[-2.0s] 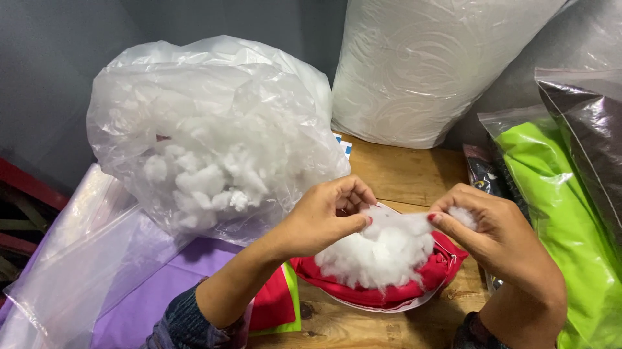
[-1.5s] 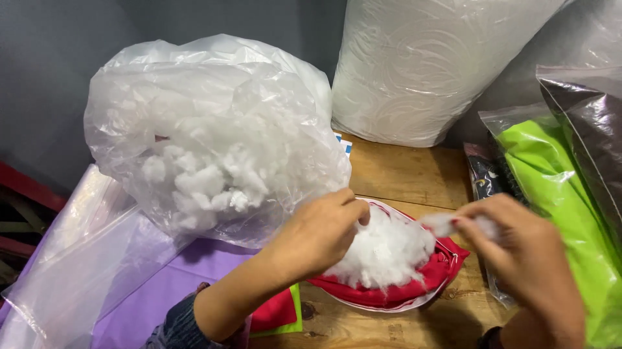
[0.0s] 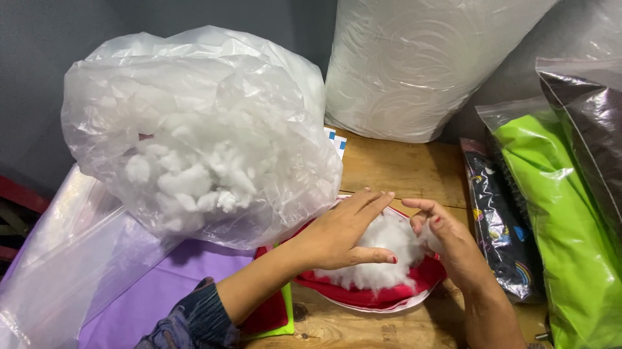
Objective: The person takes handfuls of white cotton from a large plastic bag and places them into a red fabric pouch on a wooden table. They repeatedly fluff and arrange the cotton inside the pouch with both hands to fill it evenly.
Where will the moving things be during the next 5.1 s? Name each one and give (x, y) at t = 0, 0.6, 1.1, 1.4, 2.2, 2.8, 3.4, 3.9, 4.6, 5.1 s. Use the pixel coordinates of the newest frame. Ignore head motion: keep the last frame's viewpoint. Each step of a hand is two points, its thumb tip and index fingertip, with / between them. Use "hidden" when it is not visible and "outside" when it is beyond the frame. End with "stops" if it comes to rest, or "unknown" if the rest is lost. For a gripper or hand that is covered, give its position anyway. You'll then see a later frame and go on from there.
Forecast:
handful of white cotton: (429, 233) (393, 229) (396, 230) (422, 225) hidden hidden hidden hidden hidden hidden
left hand: (392, 261)/(392, 197) (397, 238)/(397, 221) (391, 243)/(391, 221) (370, 221)/(377, 208) (349, 271)/(351, 225) (369, 270)/(366, 215) (365, 258)/(369, 226) (330, 247)/(362, 210) (347, 263)/(366, 215) (364, 277)/(365, 226)
right hand: (429, 218)/(403, 206) (407, 235)/(402, 220) (414, 232)/(413, 226) (442, 228)/(444, 219) (354, 272)/(353, 229) (378, 266)/(378, 225) (384, 262)/(383, 229) (390, 251)/(389, 213) (364, 260)/(368, 221) (363, 263)/(372, 226)

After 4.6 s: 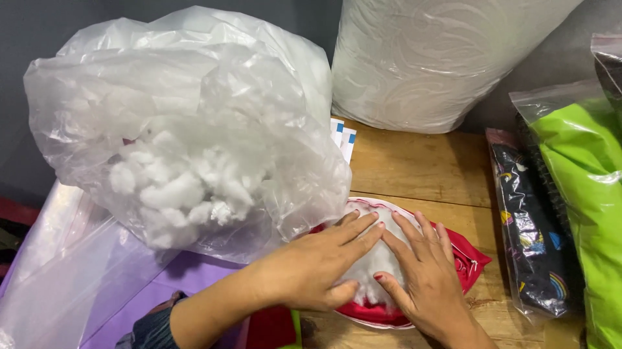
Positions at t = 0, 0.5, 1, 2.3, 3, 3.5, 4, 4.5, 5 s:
handful of white cotton: hidden hidden hidden hidden hidden hidden hidden (175, 200) (169, 222)
left hand: (358, 281)/(379, 225) (377, 288)/(377, 230) (377, 281)/(374, 233) (410, 277)/(416, 235) (411, 283)/(417, 235) (370, 264)/(368, 238) (317, 280)/(313, 239) (175, 238)/(164, 194) (160, 230)/(163, 223)
right hand: (377, 274)/(381, 230) (375, 269)/(385, 230) (386, 266)/(387, 230) (469, 247)/(458, 226) (435, 254)/(428, 229) (384, 273)/(380, 236) (342, 270)/(331, 245) (190, 235)/(161, 207) (182, 218)/(173, 215)

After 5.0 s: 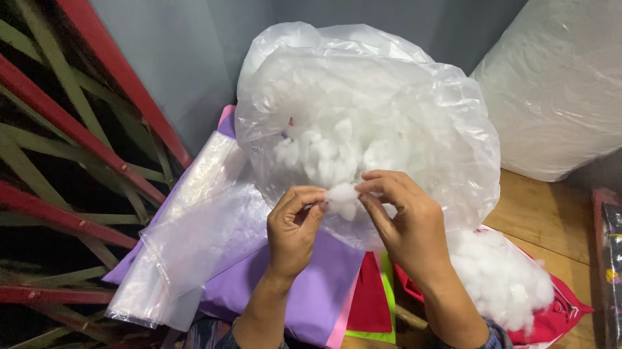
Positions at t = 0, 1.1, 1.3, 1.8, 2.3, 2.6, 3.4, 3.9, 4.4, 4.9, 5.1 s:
handful of white cotton: (342, 198) (539, 236) (527, 248) (615, 262) (551, 261) (585, 255) (549, 259) (533, 254) outside (510, 277) (568, 273)
left hand: (326, 202)/(329, 197) (555, 263)/(554, 186) (519, 266)/(536, 220) (488, 243)/(520, 220) (492, 247)/(533, 226) (479, 241)/(529, 232) (524, 264)/(532, 245) (532, 264)/(534, 241) (508, 250)/(516, 238) (466, 279)/(477, 260) (502, 281)/(516, 248)
right hand: (361, 197)/(358, 192) (533, 251)/(519, 208) (526, 263)/(524, 234) (605, 269)/(590, 248) (538, 273)/(531, 251) (588, 266)/(594, 243) (562, 269)/(566, 258) (548, 272)/(552, 256) outside (502, 287)/(495, 277) (555, 285)/(544, 269)

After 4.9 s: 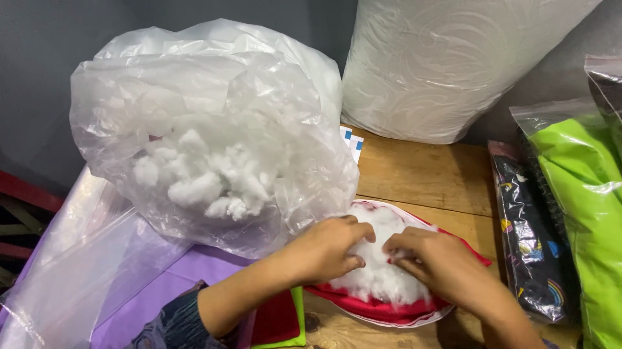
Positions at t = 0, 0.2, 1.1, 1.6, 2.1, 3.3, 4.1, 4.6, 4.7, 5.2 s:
handful of white cotton: (400, 252) (438, 239) (428, 237) hidden hidden hidden hidden hidden hidden hidden
left hand: (360, 264)/(369, 242) (372, 265)/(384, 227) (359, 226)/(390, 200) (386, 265)/(401, 226) (358, 257)/(375, 209) (376, 263)/(374, 225) (380, 280)/(374, 239) (210, 190)/(190, 166) (215, 178)/(207, 163) (204, 179)/(195, 169)
right hand: (393, 264)/(388, 255) (428, 254)/(419, 240) (432, 250)/(429, 243) (398, 253)/(391, 244) (381, 264)/(376, 217) (376, 262)/(378, 225) (389, 274)/(381, 231) (248, 241)/(222, 190) (245, 222)/(217, 162) (272, 164)/(266, 146)

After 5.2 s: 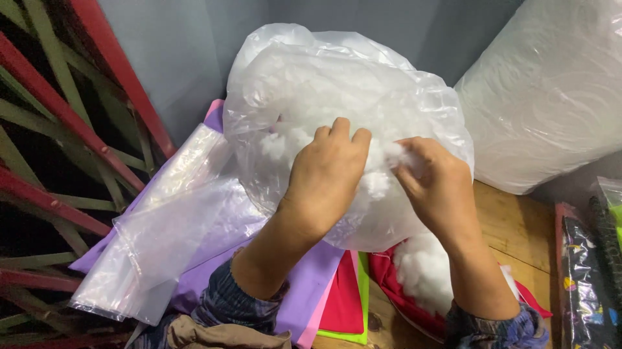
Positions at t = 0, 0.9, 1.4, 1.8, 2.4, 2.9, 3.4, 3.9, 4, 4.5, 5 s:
large handful of white cotton: (387, 155) (400, 160) (468, 158) (522, 236) (482, 262) (483, 242) (475, 241) (469, 250) (469, 257) (492, 266) (462, 229)
left hand: (348, 165)/(352, 154) (392, 177)/(402, 87) (329, 162)/(361, 141) (491, 247)/(492, 156) (505, 294)/(507, 238) (500, 266)/(504, 237) (492, 281)/(497, 237) (491, 270)/(489, 257) (490, 276)/(482, 264) (485, 286)/(467, 275) (487, 254)/(471, 238)
right hand: (396, 168)/(396, 151) (389, 170)/(394, 159) (466, 165)/(479, 162) (516, 253)/(534, 246) (479, 293)/(481, 262) (536, 295)/(545, 258) (494, 282)/(490, 259) (497, 290)/(508, 261) (490, 283)/(495, 256) (565, 284)/(558, 281) (579, 294)/(580, 294)

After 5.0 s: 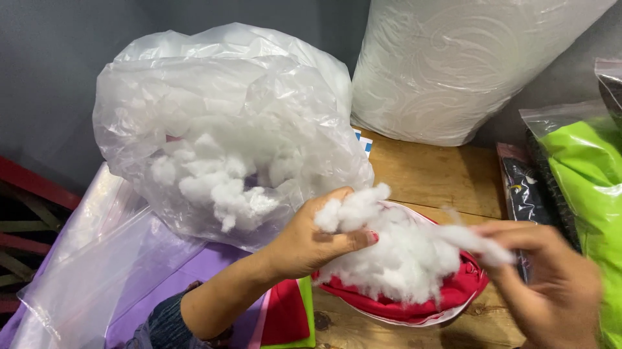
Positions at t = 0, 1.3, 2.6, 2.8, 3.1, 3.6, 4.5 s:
large handful of white cotton: (358, 213) (396, 234) (384, 245) (385, 260) (385, 246) (388, 244) (402, 252)
left hand: (376, 238)/(363, 223) (380, 250)/(390, 218) (373, 237)/(361, 234) (364, 267)/(371, 262) (387, 270)/(386, 250) (392, 272)/(411, 225) (390, 261)/(402, 247)
right hand: (483, 253)/(485, 251) (475, 265)/(489, 265) (463, 252)/(461, 249) (407, 264)/(406, 256) (419, 266)/(415, 246) (407, 269)/(409, 263) (433, 278)/(443, 260)

